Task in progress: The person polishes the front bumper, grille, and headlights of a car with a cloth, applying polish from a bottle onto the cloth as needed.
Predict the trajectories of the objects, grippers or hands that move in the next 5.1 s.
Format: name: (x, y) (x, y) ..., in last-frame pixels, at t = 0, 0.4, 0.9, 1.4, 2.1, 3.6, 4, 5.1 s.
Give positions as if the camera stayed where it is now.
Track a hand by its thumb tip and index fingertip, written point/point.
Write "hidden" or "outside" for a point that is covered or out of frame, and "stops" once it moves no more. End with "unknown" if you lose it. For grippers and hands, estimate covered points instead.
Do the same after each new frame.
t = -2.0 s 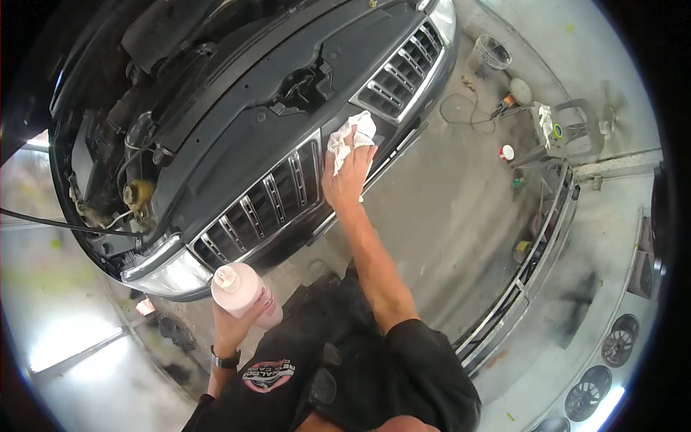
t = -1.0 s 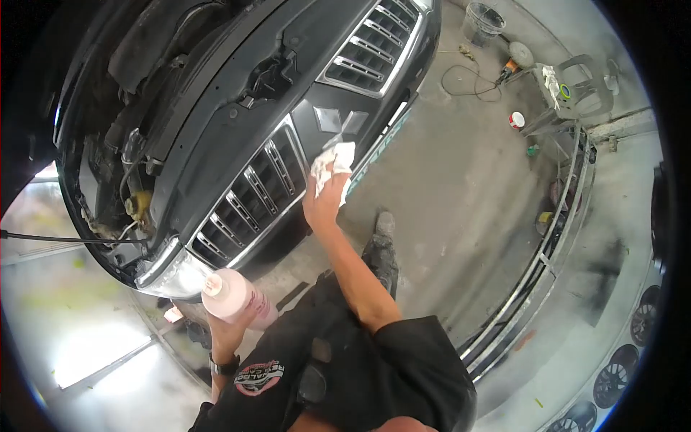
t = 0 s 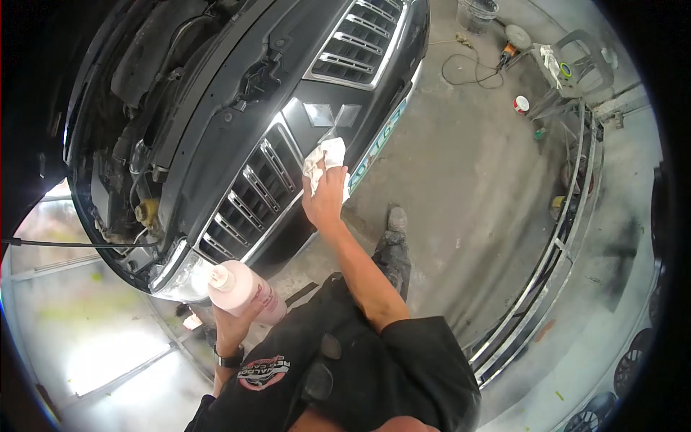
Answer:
pink polish bottle: (246, 293) (244, 296) (248, 295) (243, 302) (251, 293) (256, 288) (249, 293) (260, 277)
white polishing cloth: (325, 162) (330, 159) (338, 124) (363, 138) (364, 138) (395, 133) (355, 136) (363, 145)
left hand: (259, 303)/(238, 277) (259, 304)/(234, 277) (262, 305)/(238, 279) (256, 311)/(231, 286) (263, 303)/(239, 277) (269, 300)/(241, 272) (263, 303)/(237, 277) (271, 288)/(249, 261)
right hand: (306, 175)/(324, 150) (310, 172)/(330, 150) (312, 140)/(344, 119) (351, 146)/(362, 132) (352, 145)/(359, 126) (416, 118)/(405, 113) (342, 137)/(352, 131) (379, 122)/(375, 122)

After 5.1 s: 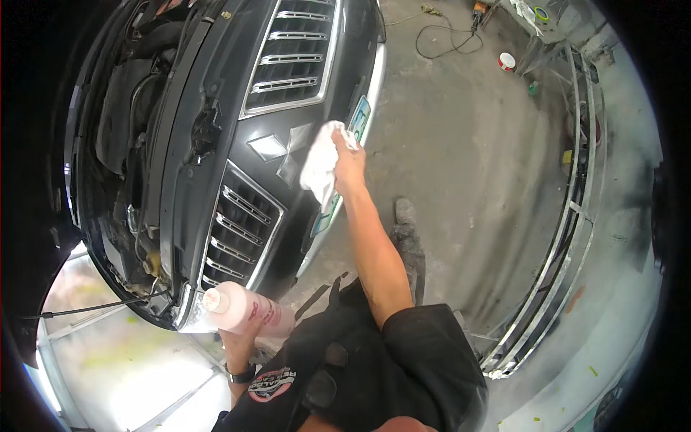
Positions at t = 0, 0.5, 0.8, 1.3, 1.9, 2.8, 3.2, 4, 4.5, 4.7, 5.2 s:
pink polish bottle: (248, 311) (249, 314) (248, 312) (249, 310) (249, 313) (245, 330) (244, 339) (245, 343) (246, 342) (245, 342) (243, 334)
white polishing cloth: (324, 162) (313, 166) (321, 161) (320, 159) (301, 211) (305, 204) (310, 200) (308, 209) (309, 196) (300, 180) (292, 181)
left hand: (259, 319)/(238, 298) (259, 324)/(234, 301) (261, 321)/(240, 299) (261, 320)/(240, 299) (259, 324)/(238, 302) (258, 340)/(236, 318) (258, 347)/(236, 327) (259, 351)/(237, 331) (259, 349)/(236, 330) (258, 349)/(236, 331) (254, 341)/(237, 323)
right hand: (334, 134)/(332, 134) (313, 139)/(323, 138) (313, 137)/(325, 124) (312, 135)/(324, 123) (298, 188)/(306, 183) (298, 178)/(305, 173) (301, 171)/(307, 169) (296, 180)/(302, 179) (301, 165)/(306, 165) (295, 157)/(302, 151) (295, 190)/(281, 177)

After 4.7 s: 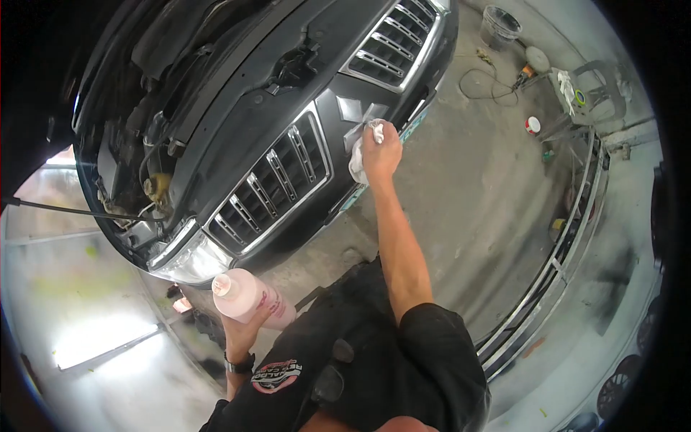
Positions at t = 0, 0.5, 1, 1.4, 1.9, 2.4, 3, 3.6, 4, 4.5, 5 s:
pink polish bottle: (253, 299) (251, 290) (243, 287) (235, 292) (273, 280) (299, 272) (283, 272) (282, 278) (308, 271) (306, 305) (313, 371)
white polishing cloth: (364, 151) (357, 149) (357, 166) (362, 146) (372, 115) (368, 105) (369, 113) (381, 102) (402, 99) (367, 152) (336, 334)
left hand: (267, 310)/(244, 284) (265, 300)/(247, 276) (255, 296)/(238, 275) (247, 300)/(229, 279) (289, 287)/(262, 270) (318, 277)/(287, 258) (303, 272)/(276, 256) (298, 280)/(265, 264) (326, 276)/(291, 255) (323, 310)/(288, 290) (330, 382)/(311, 355)
right hand: (368, 129)/(376, 126) (354, 158)/(350, 141) (351, 135)/(357, 135) (367, 116)/(373, 118) (363, 107)/(364, 99) (358, 115)/(351, 98) (362, 113)/(361, 101) (373, 107)/(384, 87) (391, 99)/(409, 89) (360, 146)/(377, 140) (333, 328)/(324, 313)

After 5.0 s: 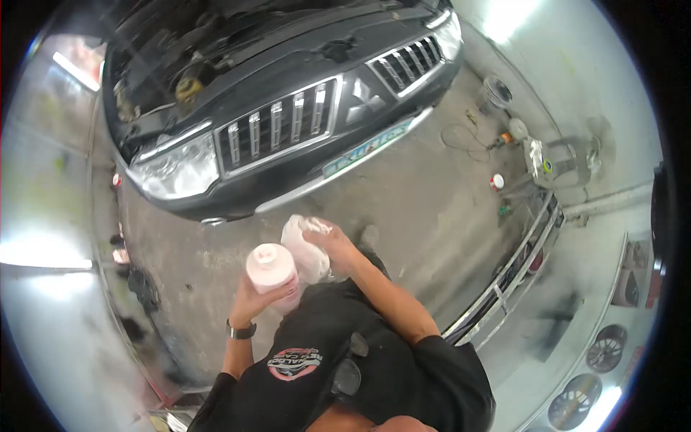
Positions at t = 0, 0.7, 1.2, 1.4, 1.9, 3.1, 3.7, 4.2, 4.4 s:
pink polish bottle: (274, 276) (408, 287) (404, 295) (331, 303) (255, 307) (351, 224) (411, 183) (454, 143) (451, 136)
white polishing cloth: (306, 245) (404, 239) (416, 265) (381, 258) (321, 191) (427, 116) (436, 105) (467, 132) (470, 130)
left hand: (290, 291)/(277, 259) (419, 312)/(407, 271) (418, 314)/(406, 274) (346, 317)/(329, 283) (265, 309)/(250, 300) (362, 224)/(341, 219) (420, 190)/(403, 178) (465, 150)/(450, 135) (468, 143)/(454, 130)
right hand: (307, 233)/(299, 223) (441, 243)/(409, 236) (430, 255)/(409, 249) (395, 242)/(380, 239) (320, 184)/(329, 182) (423, 116)/(428, 112) (440, 100)/(436, 100) (481, 129)/(465, 122) (483, 124)/(465, 120)

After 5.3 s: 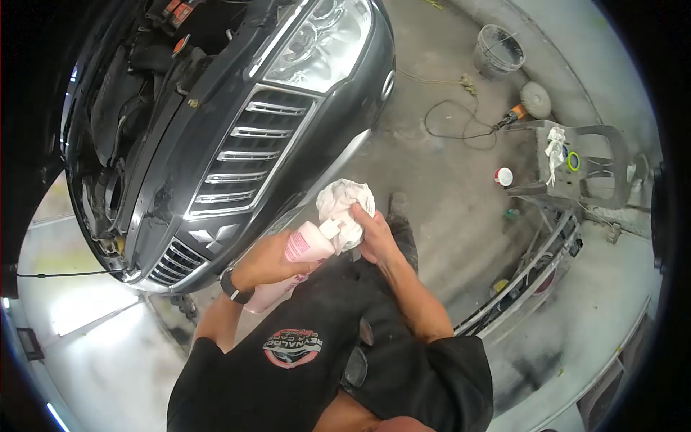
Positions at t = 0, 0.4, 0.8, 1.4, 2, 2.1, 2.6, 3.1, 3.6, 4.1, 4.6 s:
pink polish bottle: (289, 267) (308, 254) (299, 257) (287, 257) (274, 256) (272, 260) (269, 267) (270, 277) (265, 283) (247, 287) (271, 251)
white polishing cloth: (345, 212) (356, 196) (338, 208) (338, 133) (356, 86) (333, 105) (282, 205) (327, 166) (342, 144) (292, 183) (358, 118)
left hand: (316, 268)/(302, 244) (334, 251)/(319, 233) (318, 259)/(304, 235) (304, 262)/(294, 245) (289, 262)/(279, 245) (288, 266)/(277, 247) (284, 274)/(272, 254) (285, 281)/(274, 267) (277, 290)/(264, 274) (257, 293)/(241, 276) (281, 260)/(261, 239)
right hand: (355, 204)/(343, 196) (364, 190)/(351, 185) (352, 195)/(335, 192) (320, 144)/(342, 127) (342, 101)/(349, 81) (329, 123)/(327, 102) (296, 219)/(277, 214) (318, 166)/(330, 159) (332, 142)/(349, 141) (276, 183)/(304, 174) (348, 113)/(367, 109)

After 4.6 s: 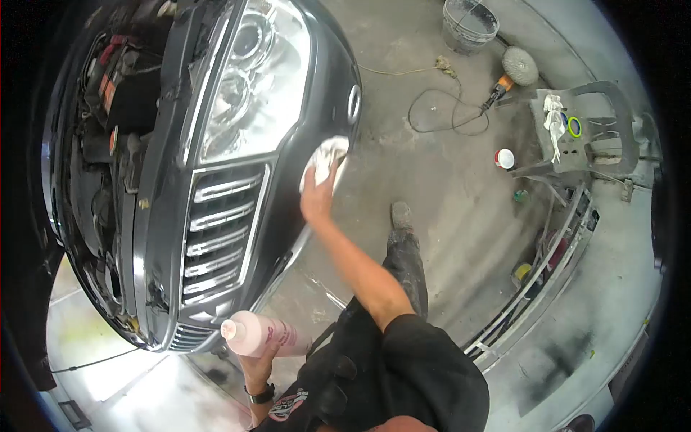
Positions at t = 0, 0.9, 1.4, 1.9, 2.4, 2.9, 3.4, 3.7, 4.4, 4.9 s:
pink polish bottle: (266, 336) (282, 302) (259, 313) (213, 116) (223, 102) (220, 106) (223, 95) (224, 92) (227, 84) (227, 87)
white polishing cloth: (325, 161) (323, 74) (321, 94) (324, 42) (315, 2) (344, 46) (356, 72) (344, 44) (353, 53) (317, 7)
left hand: (277, 344)/(254, 324) (298, 309)/(275, 287) (276, 320)/(251, 294) (201, 113)/(182, 104) (204, 97)/(191, 97) (189, 91)/(194, 99) (191, 71)/(196, 87) (194, 68)/(196, 83) (200, 60)/(202, 78) (196, 64)/(201, 78)
right hand: (312, 160)/(334, 146) (307, 100)/(312, 66) (300, 112)/(321, 85) (309, 62)/(325, 35) (306, 9)/(313, 2) (338, 42)/(344, 51) (352, 65)/(356, 81) (330, 40)/(346, 45) (347, 49)/(358, 56) (302, 13)/(315, 6)

